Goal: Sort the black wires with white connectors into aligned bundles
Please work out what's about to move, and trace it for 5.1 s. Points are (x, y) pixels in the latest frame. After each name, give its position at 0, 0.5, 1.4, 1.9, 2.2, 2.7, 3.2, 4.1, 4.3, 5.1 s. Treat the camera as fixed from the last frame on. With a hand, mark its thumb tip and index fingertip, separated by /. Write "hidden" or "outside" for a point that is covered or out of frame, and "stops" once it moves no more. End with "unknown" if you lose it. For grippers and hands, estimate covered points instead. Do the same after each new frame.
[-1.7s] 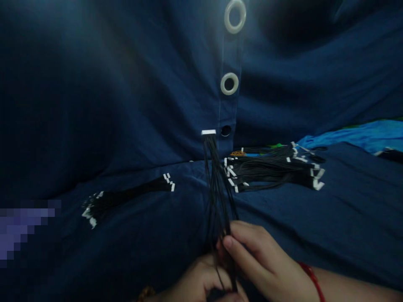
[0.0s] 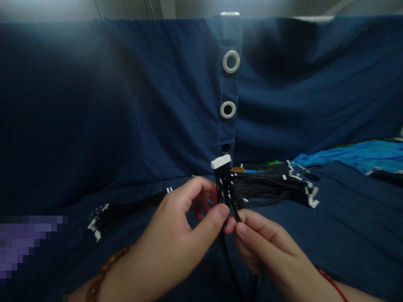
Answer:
black wire harness with white connectors: (227, 201) (222, 213) (223, 223) (224, 216) (227, 220) (231, 218) (230, 213) (241, 231) (259, 243) (256, 232)
left hand: (226, 209)/(227, 202) (232, 216)/(225, 197) (231, 222)/(237, 217) (222, 211)/(228, 233) (228, 207)/(232, 215) (226, 207)/(228, 218) (227, 210)/(231, 214) (240, 236)/(251, 236) (245, 246)/(258, 255) (235, 237)/(249, 227)
right hand: (232, 223)/(229, 236) (230, 237)/(217, 258) (237, 233)/(235, 253) (240, 227)/(237, 246) (236, 237)/(226, 248) (234, 223)/(222, 226) (244, 207)/(243, 217) (246, 224)/(248, 221) (241, 241)/(248, 230) (240, 249)/(238, 251)

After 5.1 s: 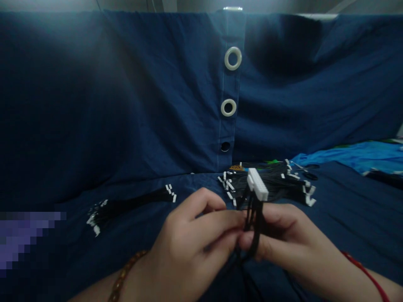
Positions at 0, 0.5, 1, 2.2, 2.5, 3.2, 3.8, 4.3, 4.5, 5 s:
black wire harness with white connectors: (254, 226) (260, 204) (259, 203) (262, 194) (240, 185) (209, 167) (223, 216) (216, 233) (197, 227) (176, 221)
left hand: (234, 231)/(247, 222) (237, 218)/(237, 230) (233, 211)/(246, 218) (190, 185)/(196, 208) (189, 180)/(196, 186) (204, 165)/(212, 199) (205, 181)/(209, 210) (206, 174)/(211, 176) (180, 159)/(191, 163) (136, 138)/(150, 139)
right hand: (239, 243)/(237, 244) (249, 192)/(246, 199) (248, 186)/(244, 190) (254, 187)/(260, 202) (259, 178)/(255, 182) (225, 171)/(214, 169) (230, 183)/(234, 201) (213, 202)/(219, 226) (207, 204)/(213, 230) outside/(244, 278)

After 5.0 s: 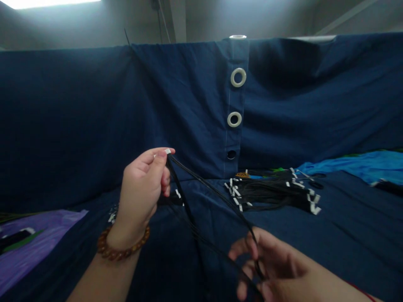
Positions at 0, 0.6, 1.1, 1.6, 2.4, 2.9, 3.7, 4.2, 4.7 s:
black wire harness with white connectors: (198, 214) (196, 202) (200, 233) (221, 229) (226, 237) (251, 201) (233, 232) (236, 250) (236, 262)
left hand: (168, 152)/(176, 152) (158, 152)/(163, 150) (201, 179)/(199, 182) (222, 200)/(226, 200) (225, 214)/(212, 216) (257, 275)/(274, 251) (225, 210)/(227, 214) (217, 233)/(232, 213) (215, 250)/(232, 238)
right hand: (262, 297)/(249, 260) (264, 247)/(252, 228) (240, 213)/(233, 209) (225, 204)/(226, 197) (225, 213)/(216, 206) (268, 162)/(258, 156) (230, 196)/(226, 199) (228, 221)/(224, 231) (230, 238)/(222, 244)

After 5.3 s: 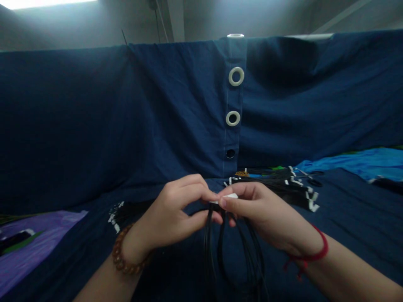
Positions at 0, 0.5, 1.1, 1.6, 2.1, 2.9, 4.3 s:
black wire harness with white connectors: (227, 243) (234, 226) (265, 225) (234, 280) (236, 273) (232, 275) (240, 277)
left hand: (217, 215)/(221, 208) (221, 202)/(215, 192) (230, 269)/(237, 230) (212, 267)/(217, 242) (240, 258)/(236, 262) (235, 256)/(233, 254) (239, 265)/(238, 268)
right hand: (217, 203)/(215, 212) (213, 207)/(219, 219) (244, 176)/(248, 191) (229, 245)/(230, 254) (231, 262)/(233, 269) (238, 253)/(227, 243) (238, 278)/(239, 274)

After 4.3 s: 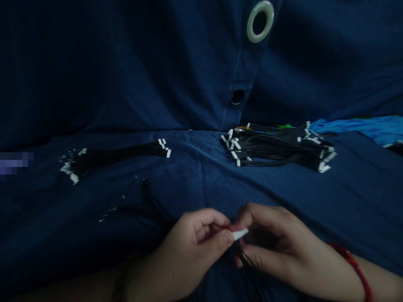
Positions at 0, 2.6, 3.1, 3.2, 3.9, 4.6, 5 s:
black wire harness with white connectors: (239, 252) (200, 228) (208, 238) (206, 228) (209, 229) (212, 240) (209, 235)
left hand: (238, 235)/(237, 239) (216, 208)/(219, 212) (222, 223)/(227, 239) (217, 219)/(223, 234) (218, 216)/(217, 204) (214, 229)/(233, 196) (215, 220)/(214, 209)
right hand: (237, 254)/(237, 245) (188, 228)/(163, 204) (171, 196)/(171, 198) (191, 189)/(183, 183) (227, 220)/(222, 221) (224, 224)/(223, 232) (223, 226)/(222, 231)

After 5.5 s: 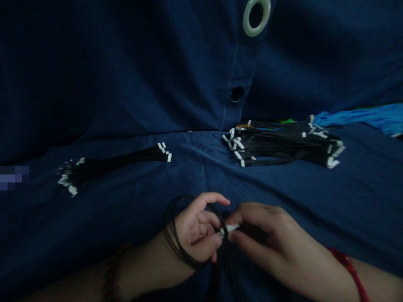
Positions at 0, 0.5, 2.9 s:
black wire harness with white connectors: (220, 248) (220, 250) (211, 242)
left hand: (227, 239)/(224, 202) (220, 241)/(229, 205) (215, 215)/(201, 211)
right hand: (233, 232)/(226, 238) (232, 230)/(223, 229) (244, 273)/(240, 288)

